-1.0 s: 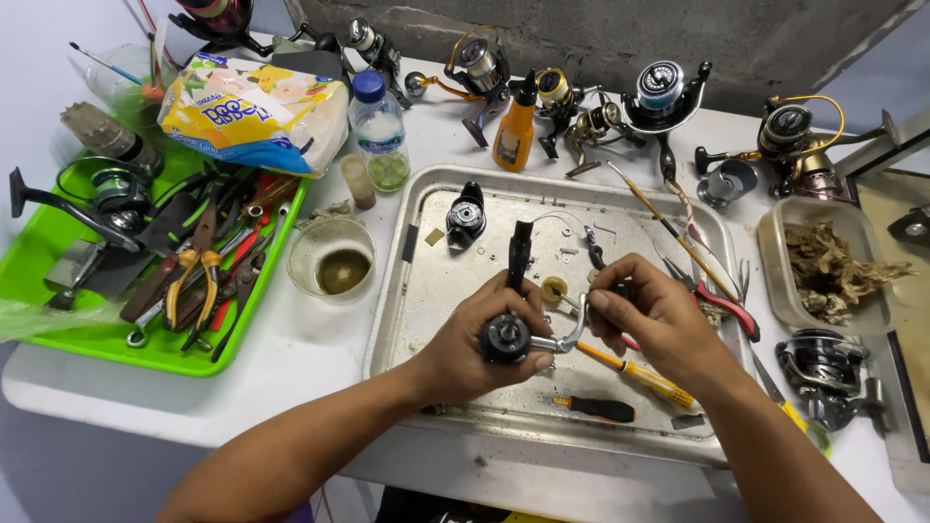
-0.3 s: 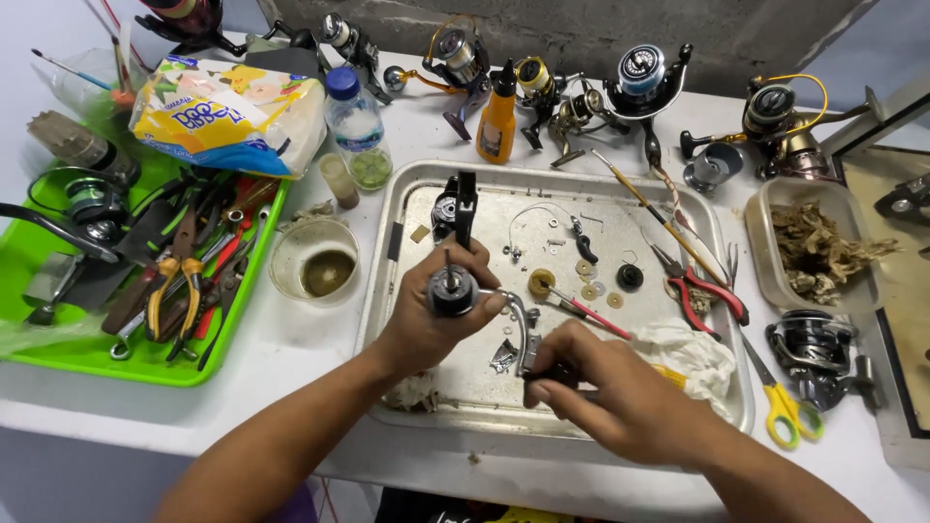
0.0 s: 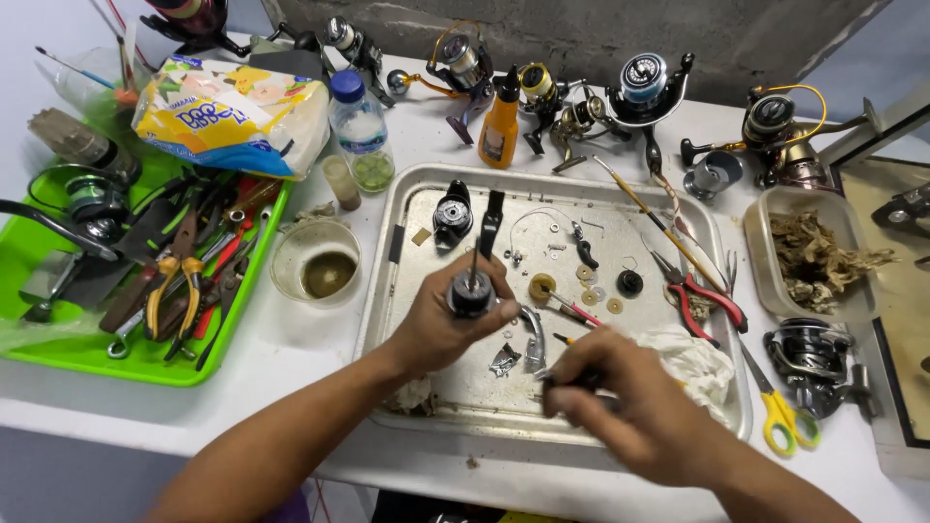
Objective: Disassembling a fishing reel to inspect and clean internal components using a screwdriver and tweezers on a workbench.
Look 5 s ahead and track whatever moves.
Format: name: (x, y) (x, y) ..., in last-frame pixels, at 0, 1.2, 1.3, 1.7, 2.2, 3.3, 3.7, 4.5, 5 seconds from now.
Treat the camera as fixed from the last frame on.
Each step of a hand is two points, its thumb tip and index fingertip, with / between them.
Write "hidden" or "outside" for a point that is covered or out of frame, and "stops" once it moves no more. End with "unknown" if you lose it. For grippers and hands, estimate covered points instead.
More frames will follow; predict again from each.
black fishing reel body with silver crank handle: (472, 292) (484, 313) (466, 290) (454, 291) (477, 299) (459, 280) stops
left hand: (517, 310)/(504, 303) (521, 335)/(512, 318) (509, 308)/(496, 295) (497, 321)/(489, 302) (518, 321)/(503, 307) (503, 295)/(492, 283) (503, 306)/(492, 291) stops
right hand: (562, 396)/(562, 381) (576, 378)/(600, 363) (522, 399)/(535, 385) (551, 332)/(564, 322) (554, 402)/(576, 380) (513, 385)/(519, 361) (549, 310)/(544, 303) (550, 322)/(545, 320) (550, 365)/(550, 358)

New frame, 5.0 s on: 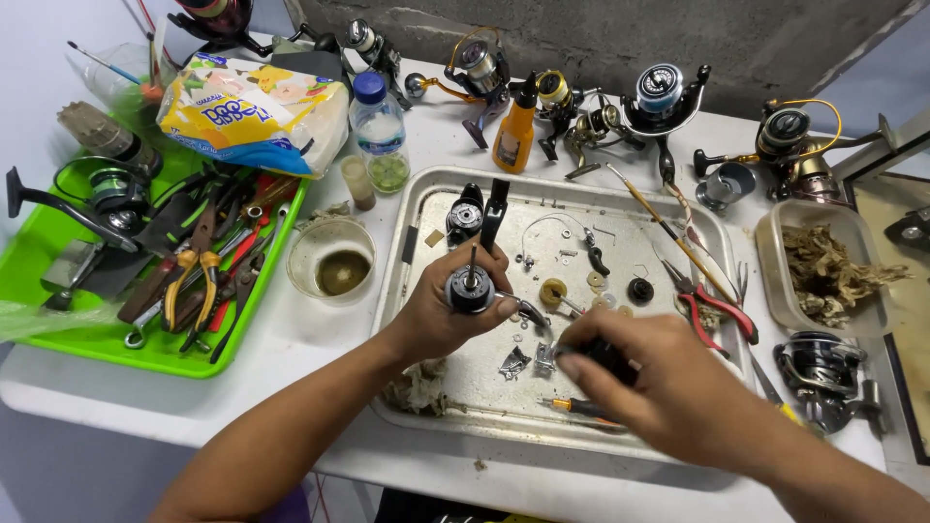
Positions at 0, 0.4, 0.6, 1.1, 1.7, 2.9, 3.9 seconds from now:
black fishing reel body with silver crank handle: (472, 288) (483, 295) (448, 282) (478, 296) (474, 280) (469, 285) (487, 291)
left hand: (515, 306)/(502, 292) (522, 317)/(512, 297) (497, 297)/(489, 285) (523, 319)/(513, 300) (514, 300)/(504, 287) (512, 299)/(503, 287) (531, 320)/(525, 295)
right hand: (564, 369)/(564, 362) (589, 334)/(578, 323) (540, 356)/(531, 346) (589, 288)/(584, 305) (524, 386)/(543, 400) (526, 388)/(528, 393) (552, 405)/(561, 409)

